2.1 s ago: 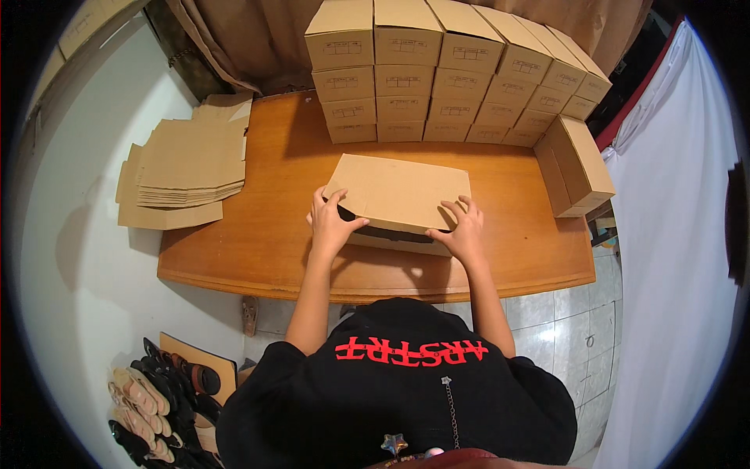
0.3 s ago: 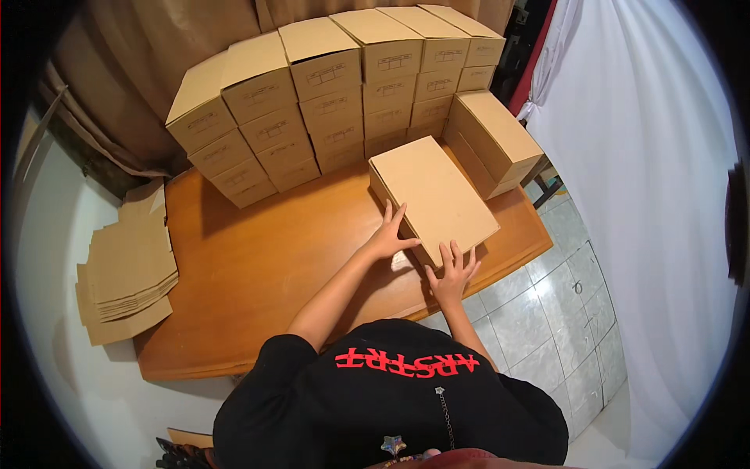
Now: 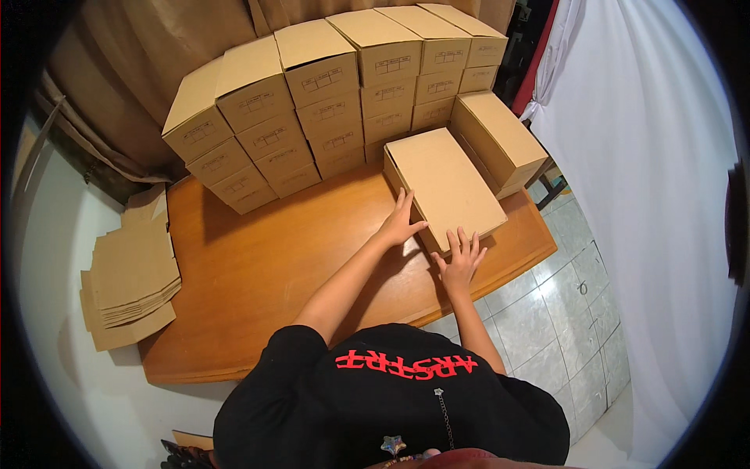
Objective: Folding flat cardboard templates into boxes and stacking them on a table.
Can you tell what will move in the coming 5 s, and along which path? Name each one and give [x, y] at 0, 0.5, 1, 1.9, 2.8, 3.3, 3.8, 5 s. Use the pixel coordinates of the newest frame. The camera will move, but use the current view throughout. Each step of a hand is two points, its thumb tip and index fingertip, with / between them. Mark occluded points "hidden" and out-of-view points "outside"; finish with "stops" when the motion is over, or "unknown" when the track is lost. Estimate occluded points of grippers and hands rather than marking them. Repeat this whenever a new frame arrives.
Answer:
brown cardboard box: [443, 191] [446, 181] [447, 178] stops
folding cardboard box template: [135, 264] [135, 264] [135, 264] [135, 264] [130, 266] [128, 266] [125, 281] [248, 314]
right hand: [434, 257]/[449, 233] [436, 242]/[451, 218] [437, 240]/[455, 216] [284, 313]/[279, 293] [242, 309]/[236, 294] [241, 308]/[235, 294] [244, 303]/[241, 289] [399, 254]/[401, 242]

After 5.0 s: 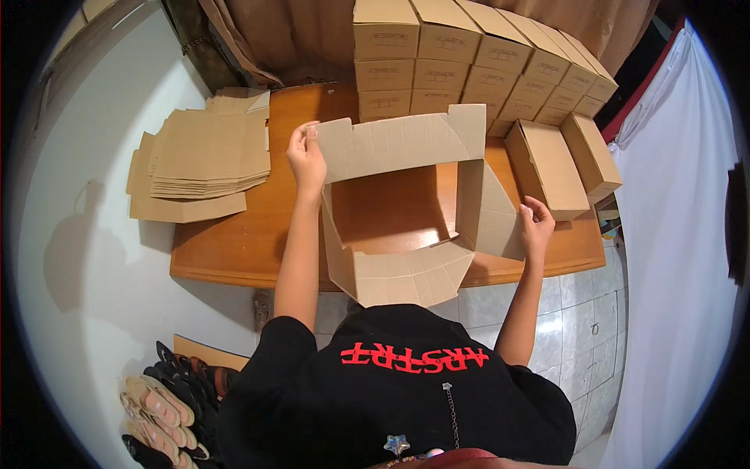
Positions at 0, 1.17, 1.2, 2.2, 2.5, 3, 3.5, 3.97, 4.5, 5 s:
folding cardboard box template: [404, 205] [428, 216] [426, 216] [419, 212] [422, 221] [424, 222] [426, 224] [426, 225] [420, 226] [414, 226]
left hand: [313, 129]/[318, 127] [320, 214]/[321, 197] [319, 214]/[319, 198] [375, 252]/[349, 201] [371, 265]/[352, 208] [379, 255]/[351, 197] [383, 264]/[374, 216] [391, 278]/[378, 210] [404, 286]/[414, 243] [413, 279]/[397, 228]
right hand: [521, 207]/[524, 199] [501, 207]/[510, 194] [496, 205]/[506, 191] [486, 203]/[488, 179] [486, 206]/[490, 189] [485, 232]/[484, 198] [477, 232]/[492, 200] [535, 236]/[524, 241] [475, 227]/[486, 204] [450, 233]/[466, 192]

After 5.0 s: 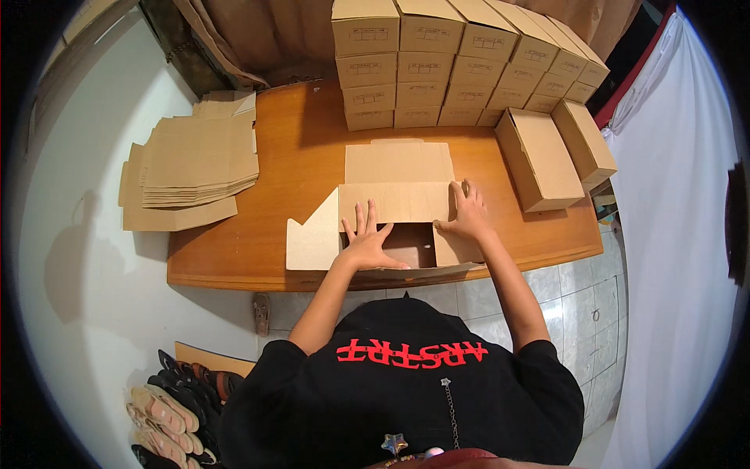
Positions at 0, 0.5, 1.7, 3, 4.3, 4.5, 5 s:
left hand: [405, 275]/[388, 224] [367, 239]/[343, 214] [389, 247]/[384, 231] [364, 223]/[338, 204] [390, 225]/[401, 190] [391, 223]/[400, 190] [355, 206]/[338, 190]
right hand: [441, 227]/[456, 185] [436, 226]/[453, 185] [437, 224]/[457, 185] [448, 210]/[468, 184] [438, 227]/[467, 202] [439, 226]/[467, 201] [463, 225]/[488, 214]

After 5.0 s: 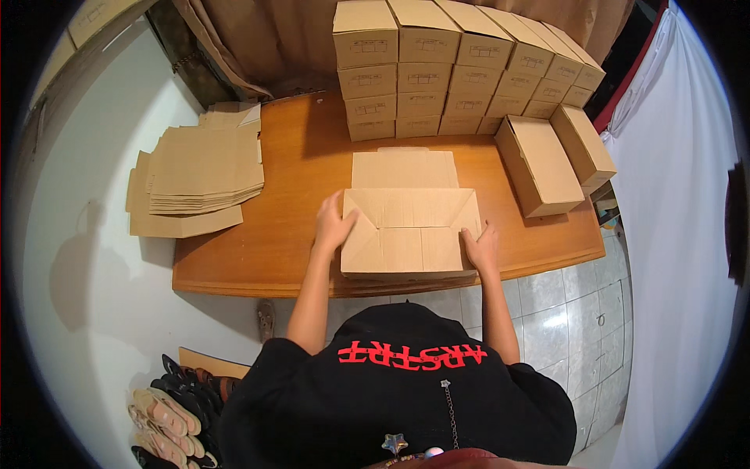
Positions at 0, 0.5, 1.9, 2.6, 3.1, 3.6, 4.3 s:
folding cardboard box template: [411, 227] [406, 212] [413, 198] [414, 199] [418, 200] [416, 206] [427, 216]
left hand: [358, 214]/[341, 199] [340, 238]/[337, 220] [352, 217]/[351, 207] [357, 213]/[346, 203] [376, 235]/[359, 207] [373, 211]/[357, 187] [418, 246]/[399, 239]
right hand: [464, 231]/[488, 219] [462, 230]/[478, 222] [483, 212]/[471, 212] [443, 243]/[458, 219] [450, 244]/[456, 225] [442, 268]/[457, 251] [483, 246]/[488, 241]

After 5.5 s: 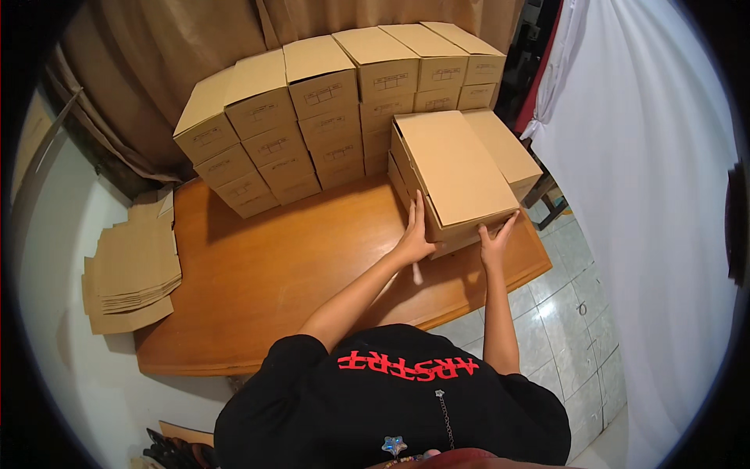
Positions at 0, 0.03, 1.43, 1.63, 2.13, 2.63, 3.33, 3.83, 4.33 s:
folding cardboard box template: [136, 257] [136, 257] [136, 257] [136, 257] [136, 257] [134, 256] [128, 261] [132, 279] [176, 305]
left hand: [444, 246]/[412, 191] [444, 246]/[413, 191] [305, 302]/[299, 287] [275, 312]/[270, 300] [223, 302]/[211, 291] [193, 271]/[179, 265] [146, 274]/[148, 274] [124, 307]/[127, 306] [119, 317]/[122, 312]
right hand: [478, 225]/[516, 211] [478, 224]/[516, 211] [318, 304]/[325, 283] [278, 324]/[280, 305] [243, 319]/[237, 296] [228, 309]/[220, 286] [229, 307]/[221, 284] [246, 306]/[242, 283] [248, 280]/[264, 244]

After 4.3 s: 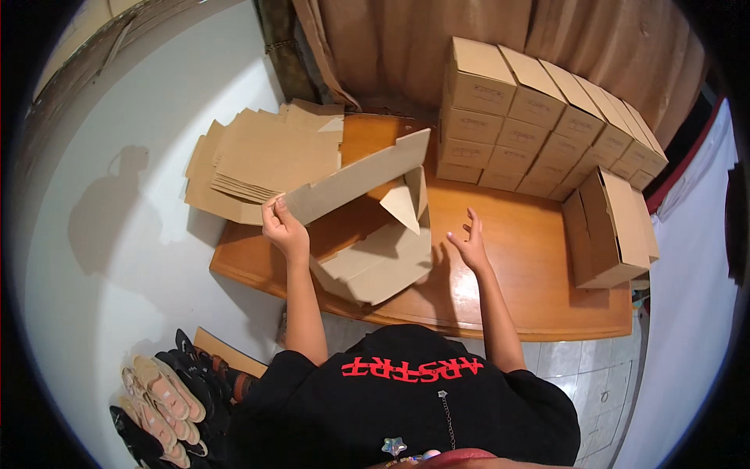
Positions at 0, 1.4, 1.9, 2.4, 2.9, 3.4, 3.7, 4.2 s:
folding cardboard box template: [363, 223] [510, 261] stops
left hand: [276, 200]/[280, 197] [472, 285]/[462, 251] [462, 270]/[449, 250] [401, 246]/[398, 218] [432, 258]/[399, 230] [454, 284]/[416, 235] [446, 295]/[418, 238] [431, 285]/[433, 255]
right hand: [446, 236]/[468, 211] [550, 280]/[546, 280] [540, 278]/[554, 255] [551, 276]/[554, 266] [569, 284]/[564, 280] [585, 288]/[573, 274] [600, 281]/[582, 273] [570, 284]/[570, 271]

